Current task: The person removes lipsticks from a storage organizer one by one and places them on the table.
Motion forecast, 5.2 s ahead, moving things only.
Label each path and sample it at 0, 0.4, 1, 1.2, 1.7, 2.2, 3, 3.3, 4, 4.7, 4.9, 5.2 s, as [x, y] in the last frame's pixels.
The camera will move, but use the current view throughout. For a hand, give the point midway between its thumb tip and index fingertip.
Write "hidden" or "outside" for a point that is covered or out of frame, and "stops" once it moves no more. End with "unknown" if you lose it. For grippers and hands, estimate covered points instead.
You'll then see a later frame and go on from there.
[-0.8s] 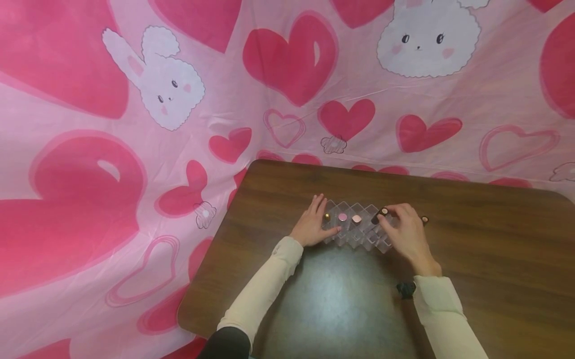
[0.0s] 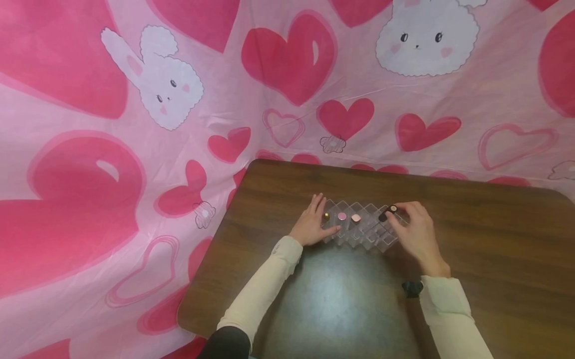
black round lipstick: [387, 213] [393, 213] [402, 213] [404, 213] [414, 214] [422, 217] [436, 220] [439, 219] [441, 220] [445, 222] stops
right hand: [395, 212] [401, 211] [410, 211] [412, 211] [423, 212] [432, 216] [445, 218] [448, 218] [452, 218] [456, 220] stops

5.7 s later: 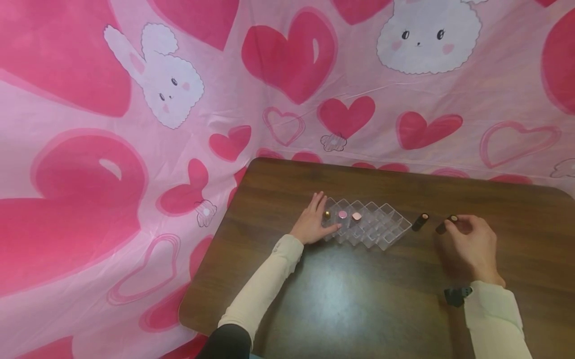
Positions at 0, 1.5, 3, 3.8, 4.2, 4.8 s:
right hand: [457, 223] [454, 223] [455, 224] [455, 223] [456, 223] [462, 202]

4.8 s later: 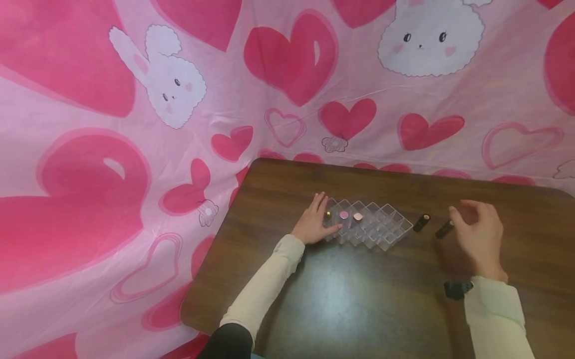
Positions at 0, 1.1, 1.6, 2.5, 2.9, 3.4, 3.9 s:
right hand: [463, 207] [393, 212] [371, 222] [361, 220] stops

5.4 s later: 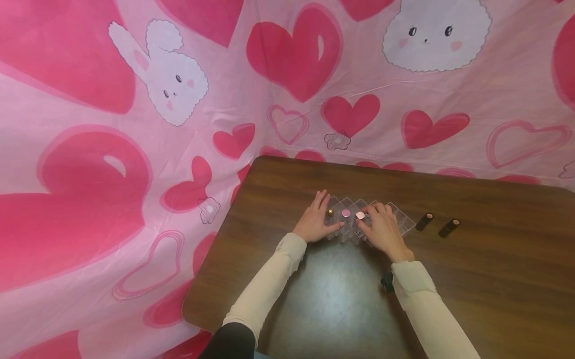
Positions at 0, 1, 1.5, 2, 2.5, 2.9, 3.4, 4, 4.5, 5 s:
square lipstick with rose-gold top: [360, 216] [361, 215] [362, 214] [363, 213] [363, 212] [365, 212] [366, 210] [372, 208] [379, 208] [387, 207]
right hand: [362, 219] [363, 217] [364, 216] [364, 215] [364, 214] [367, 213] [368, 212] [375, 210] [383, 208] [390, 209]

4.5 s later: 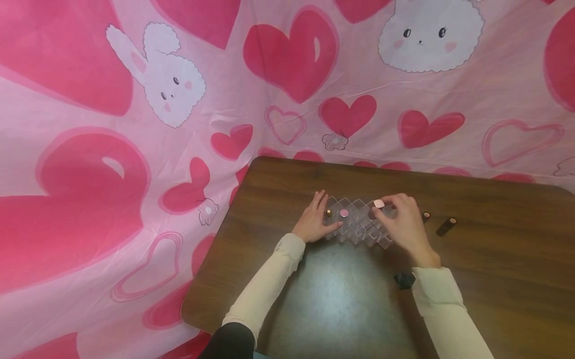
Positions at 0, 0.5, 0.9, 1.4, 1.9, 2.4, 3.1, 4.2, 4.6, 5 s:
square lipstick with rose-gold top: [376, 207] [384, 207] [392, 206] [405, 205] [422, 204] [434, 205] [448, 209] [487, 219] [489, 222] [486, 227]
right hand: [380, 208] [387, 208] [396, 205] [410, 204] [425, 203] [439, 204] [455, 208] [496, 219] [497, 220] [493, 227]

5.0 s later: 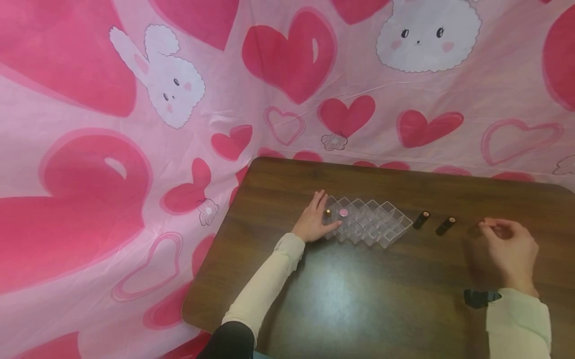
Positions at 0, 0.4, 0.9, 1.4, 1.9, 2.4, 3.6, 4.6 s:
square lipstick with rose-gold top: [485, 225] [482, 228] [480, 229] [479, 230] [478, 230] [478, 230] hidden [476, 234]
right hand: [492, 226] [487, 228] [487, 229] [486, 229] [485, 230] [489, 227] [477, 201] [398, 208]

